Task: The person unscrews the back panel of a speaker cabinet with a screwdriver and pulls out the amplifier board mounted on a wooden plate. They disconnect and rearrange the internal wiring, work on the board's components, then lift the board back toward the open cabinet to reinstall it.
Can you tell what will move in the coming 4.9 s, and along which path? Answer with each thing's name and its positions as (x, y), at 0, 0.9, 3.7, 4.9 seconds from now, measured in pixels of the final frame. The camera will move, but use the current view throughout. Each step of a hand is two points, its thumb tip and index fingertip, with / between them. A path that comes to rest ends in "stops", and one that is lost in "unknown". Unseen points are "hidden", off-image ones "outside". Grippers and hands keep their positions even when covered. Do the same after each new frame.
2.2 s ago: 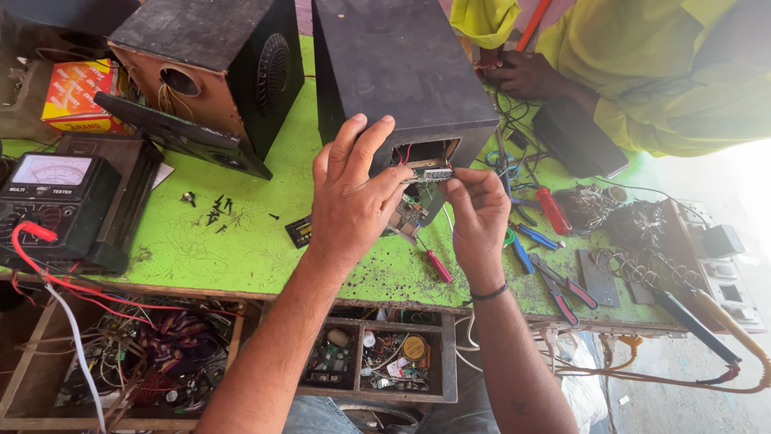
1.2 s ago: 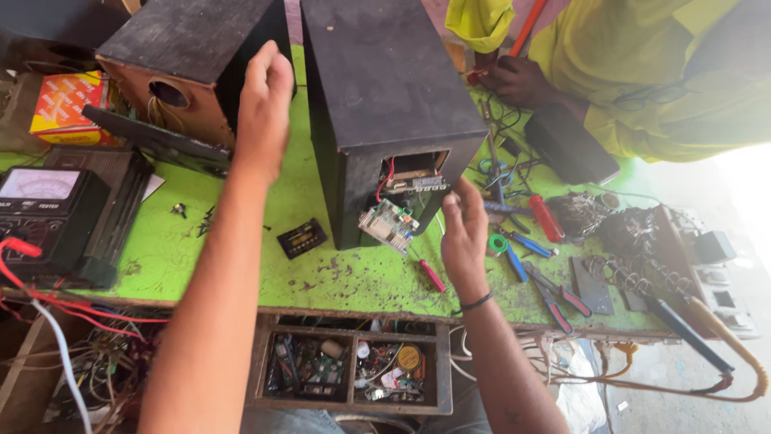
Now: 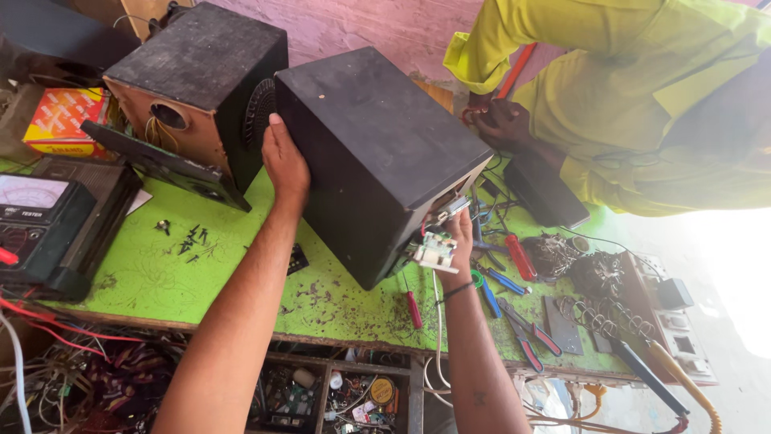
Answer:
black speaker cabinet: (373, 157) (391, 164) (465, 156) (404, 192)
left hand: (271, 105)/(295, 124) (304, 169)/(301, 163) (383, 188)/(387, 194) (451, 239)/(417, 184)
right hand: (456, 195)/(449, 181) (470, 159)/(453, 145) (580, 190)/(599, 160) unknown

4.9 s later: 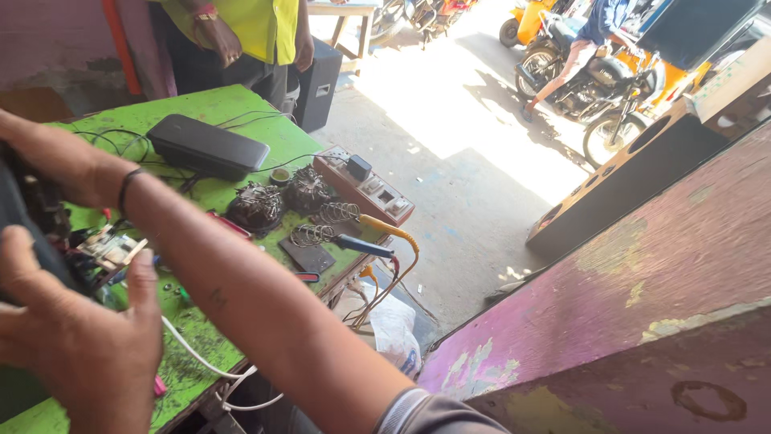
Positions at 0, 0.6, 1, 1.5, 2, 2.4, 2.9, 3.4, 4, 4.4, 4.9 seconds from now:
black speaker cabinet: (24, 259) outside outside outside stops
small pink-handled screwdriver: (158, 385) (158, 385) (158, 385) (168, 336) (239, 241) (226, 241) stops
left hand: (145, 260)/(19, 244) outside outside outside outside outside outside outside outside outside (41, 349)/outside

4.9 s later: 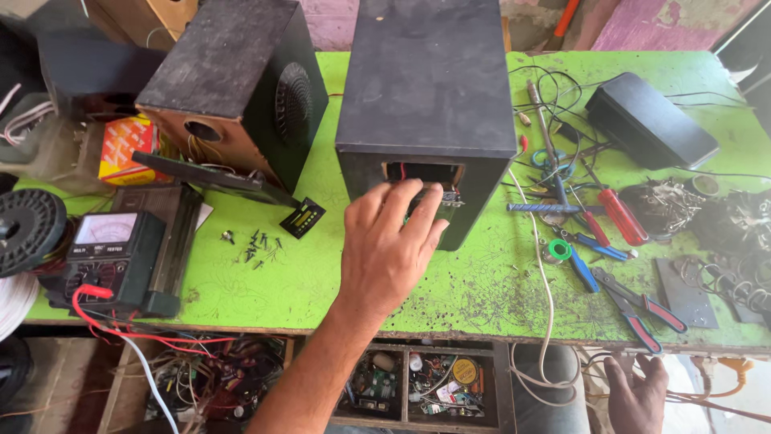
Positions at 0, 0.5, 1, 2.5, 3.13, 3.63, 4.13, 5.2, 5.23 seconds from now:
black speaker cabinet: (424, 115) (424, 115) (424, 115) (424, 115) (424, 115) (435, 140) (408, 140) (415, 124) (415, 126)
narrow display circuit board: (443, 197) (423, 200) (429, 199) (419, 197) (424, 188) hidden hidden hidden hidden
left hand: (440, 224)/(435, 190) (412, 217)/(392, 194) (403, 212)/(396, 202) (392, 199)/(381, 186) (410, 189)/(364, 142) unknown
right hand: (607, 354)/(648, 348) (602, 354)/(646, 348) (604, 349)/(645, 339) (605, 350)/(643, 342) (597, 200)/(595, 197) (498, 1)/(464, 50) (497, 177)/(514, 149) (524, 230)/(525, 217) (526, 228)/(526, 215)

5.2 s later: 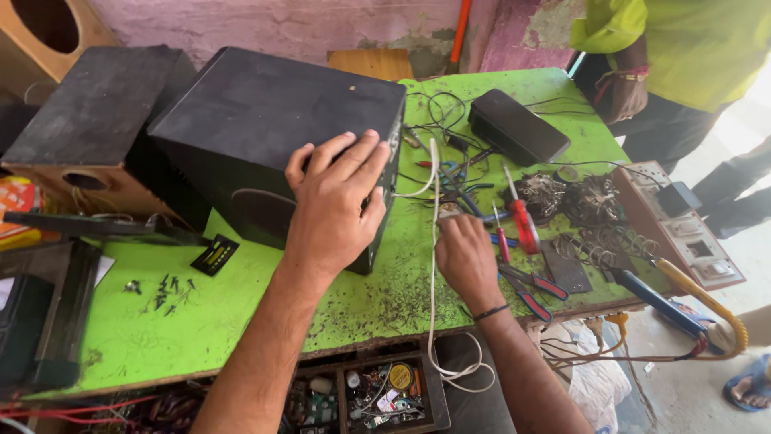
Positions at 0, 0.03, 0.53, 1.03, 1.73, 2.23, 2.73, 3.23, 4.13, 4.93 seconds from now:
black speaker cabinet: (283, 151) (284, 153) (298, 161) (340, 119) (301, 136) (306, 142) (317, 150) (322, 161) (309, 151) (297, 139)
white power cord: (434, 271) (434, 271) (428, 294) (419, 290) (399, 275) (427, 280) (427, 280) (427, 280) (444, 257) (469, 267)
left hand: (376, 193)/(382, 150) (375, 196)/(383, 154) (378, 220)/(393, 184) (416, 153)/(432, 110) (322, 164)/(315, 129) (325, 150)/(313, 128) (313, 158)/(299, 136) (303, 160)/(291, 141) (313, 160)/(297, 140) (319, 171)/(291, 145)
right hand: (441, 234)/(440, 221) (442, 232)/(441, 220) (429, 230)/(439, 200) (472, 187)/(476, 178) (413, 157)/(409, 157) (455, 210)/(473, 189) (385, 299)/(389, 301) (474, 269)/(477, 265) (455, 243)/(461, 241) (436, 348)/(439, 329)

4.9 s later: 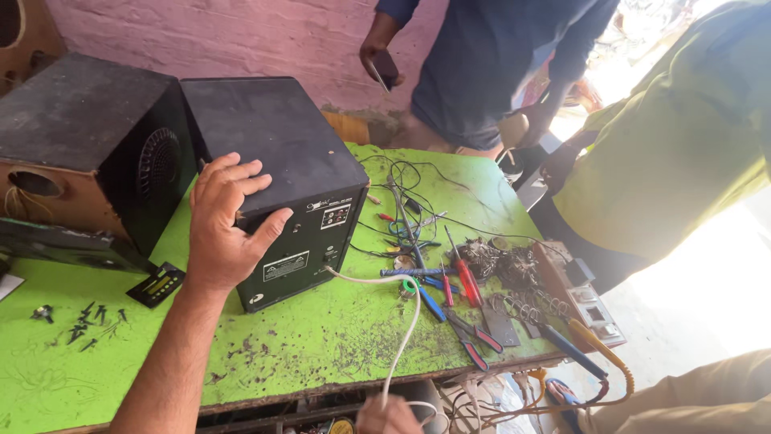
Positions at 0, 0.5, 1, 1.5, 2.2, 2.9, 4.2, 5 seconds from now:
wooden back panel with amplifier board: (304, 251) (309, 245) (315, 255) (331, 253) (414, 300) (414, 304) (400, 319) (388, 323)
white power cord: (412, 323) (337, 354) (370, 364) (333, 399) stops
left hand: (290, 214)/(267, 185) (280, 202)/(268, 181) (283, 203)/(272, 180) (298, 281)/(264, 266) (422, 337)/(425, 311) (280, 300)/(291, 290) (302, 291)/(286, 268) (275, 278)/(287, 258)
right hand: (372, 409)/(377, 387) (356, 342)/(364, 338) (343, 288)/(350, 294) (375, 263)/(361, 261) (384, 267)/(364, 258) (383, 271)/(363, 263) (373, 275)/(352, 265) (370, 274)/(346, 263)

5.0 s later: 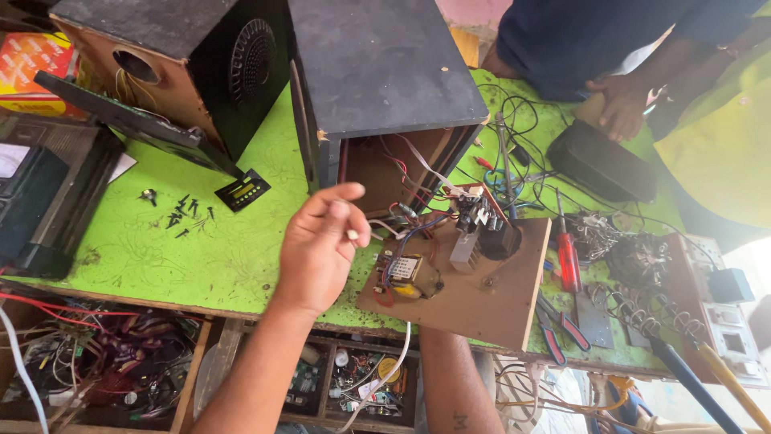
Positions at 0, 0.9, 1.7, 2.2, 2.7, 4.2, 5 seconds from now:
wooden back panel with amplifier board: (458, 277) (471, 281) (483, 262) (468, 267) (450, 263) (464, 288) (422, 278)
left hand: (352, 206)/(367, 188) (396, 201)/(411, 178) (420, 180)/(429, 154) (405, 180)/(412, 149) (382, 171)/(390, 140) (363, 232)/(361, 206) (378, 178)/(392, 168)
right hand: (450, 222)/(428, 204) (460, 219)/(436, 200) (449, 221)/(425, 203) (438, 221)/(412, 209) (428, 219)/(400, 212) (454, 227)/(428, 239) (424, 221)/(407, 233)

